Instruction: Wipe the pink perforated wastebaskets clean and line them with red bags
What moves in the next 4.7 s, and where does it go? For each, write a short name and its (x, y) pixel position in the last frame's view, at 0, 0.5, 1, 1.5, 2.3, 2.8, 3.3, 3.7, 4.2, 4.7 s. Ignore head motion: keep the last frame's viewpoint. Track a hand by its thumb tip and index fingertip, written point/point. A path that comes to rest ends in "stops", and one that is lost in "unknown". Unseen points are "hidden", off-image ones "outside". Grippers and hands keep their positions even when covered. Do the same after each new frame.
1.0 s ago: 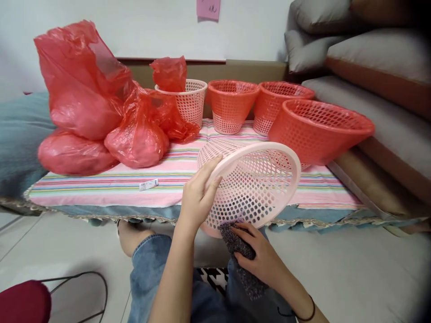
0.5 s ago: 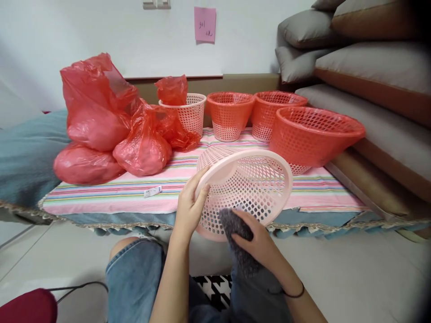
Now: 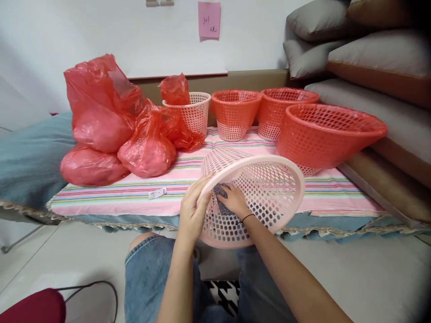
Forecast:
pink perforated wastebasket: (251, 197) (244, 197) (242, 198) (246, 198) (241, 195) (246, 203) (262, 214) (252, 207) (254, 200) (239, 200)
grey and purple cleaning cloth: (223, 200) (235, 245) (223, 198) (223, 198) (221, 197) (234, 241) (236, 227) (230, 223) (228, 225) (229, 211)
left hand: (210, 190)/(215, 176) (196, 196)/(204, 183) (196, 201)/(199, 186) (182, 225)/(182, 224) (201, 198)/(201, 187) (201, 202)/(199, 188) (211, 208)/(210, 195) (207, 207)/(208, 193) (213, 212)/(217, 194) (195, 207)/(191, 203)
right hand: (218, 194)/(219, 185) (234, 248)/(226, 226) (219, 191)/(218, 181) (218, 190)/(218, 184) (216, 191)/(216, 184) (232, 238)/(230, 220) (240, 211)/(234, 206) (228, 217)/(220, 205) (227, 216)/(220, 203) (221, 234)/(223, 208)

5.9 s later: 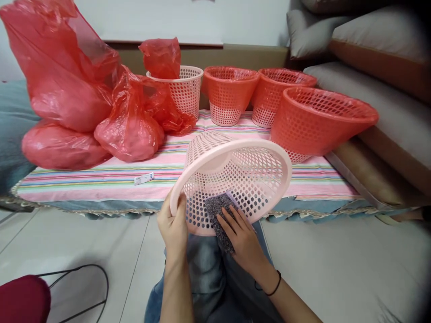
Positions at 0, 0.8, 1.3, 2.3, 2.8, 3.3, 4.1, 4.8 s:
pink perforated wastebasket: (230, 184) (235, 187) (228, 182) (237, 180) (232, 180) (236, 160) (240, 135) (243, 139)
grey and purple cleaning cloth: (222, 218) (209, 176) (214, 219) (220, 165) (211, 183) (218, 220) (227, 141) (222, 139)
left hand: (184, 194)/(181, 186) (184, 194)/(180, 185) (177, 195)/(173, 189) (193, 195)/(189, 186) (189, 193)/(183, 185) unknown
right hand: (232, 240)/(216, 216) (204, 187)/(207, 172) (225, 243)/(206, 218) (218, 174)/(216, 161) (214, 195)/(205, 186) (220, 232)/(209, 211) (224, 145)/(223, 138) (220, 145)/(217, 139)

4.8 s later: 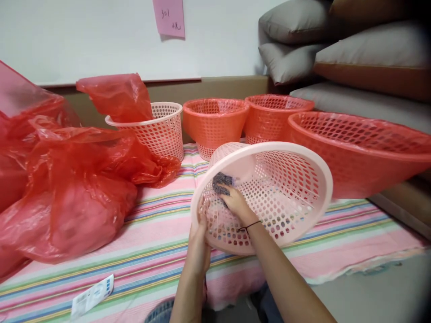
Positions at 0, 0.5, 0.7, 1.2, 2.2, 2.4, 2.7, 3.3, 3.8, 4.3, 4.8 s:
pink perforated wastebasket: (259, 196) (226, 176) (230, 175) (239, 180) (243, 184) (237, 180) (240, 190) (228, 195) stops
grey and purple cleaning cloth: (222, 186) (217, 234) (227, 205) (217, 206) (215, 210) (213, 210) (217, 215) (227, 211) (216, 217) (223, 214) (224, 215)
left hand: (201, 208)/(201, 196) (177, 204)/(192, 196) (183, 205)/(196, 195) (191, 204)/(196, 193) (191, 200)/(192, 190) (187, 200)/(191, 191) (193, 208)/(188, 206) (239, 241)/(233, 213) (199, 203)/(195, 197) (208, 206)/(202, 199) (207, 212)/(205, 211)
right hand: (221, 196)/(214, 186) (226, 240)/(206, 237) (231, 201)/(220, 187) (213, 209)/(206, 195) (221, 202)/(217, 187) (217, 206)/(215, 186) (220, 208)/(218, 184) (226, 195)/(225, 185) (228, 200)/(223, 191) (235, 201)/(231, 188) (244, 199)/(247, 200)

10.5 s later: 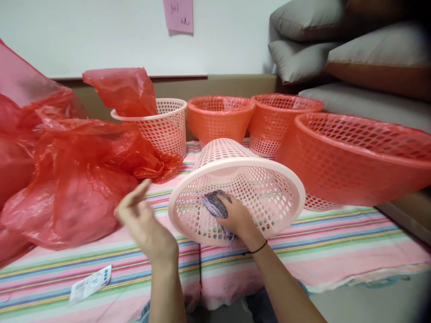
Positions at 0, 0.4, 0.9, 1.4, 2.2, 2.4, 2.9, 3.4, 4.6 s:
pink perforated wastebasket: (235, 192) (248, 191) (244, 191) (244, 191) (249, 188) (251, 187) stops
grey and purple cleaning cloth: (217, 205) (220, 197) (219, 196) (218, 197) (225, 202) (221, 200) (224, 205) stops
left hand: (154, 196)/(151, 182) (195, 200)/(195, 190) unknown
right hand: (218, 216)/(218, 193) (219, 205)/(222, 186) (216, 208)/(219, 188) (216, 207)/(220, 188) (224, 200)/(220, 188) (219, 201)/(219, 190) (221, 202)/(215, 189) (219, 201)/(217, 187) (228, 199)/(221, 190)

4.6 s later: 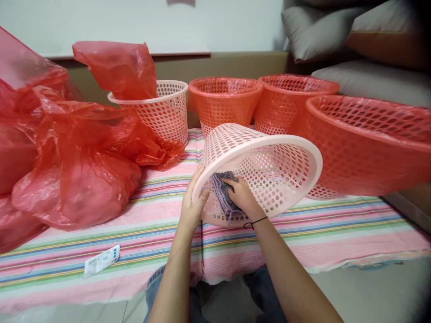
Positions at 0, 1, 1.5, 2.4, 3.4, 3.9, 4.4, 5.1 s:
pink perforated wastebasket: (254, 175) (253, 174) (253, 173) (246, 192) (276, 280) (289, 285) (294, 287) (295, 284)
grey and purple cleaning cloth: (227, 193) (219, 193) (222, 194) (244, 258) (228, 277) outside (233, 269) outside
left hand: (209, 188)/(206, 171) (208, 186)/(206, 170) (207, 184)/(206, 169) (192, 228)/(189, 199) unknown
right hand: (229, 187)/(222, 178) (217, 191)/(211, 185) (221, 194)/(217, 185) (248, 263)/(233, 255) (235, 294)/(230, 286) outside (235, 286)/(234, 262) outside/(260, 301)

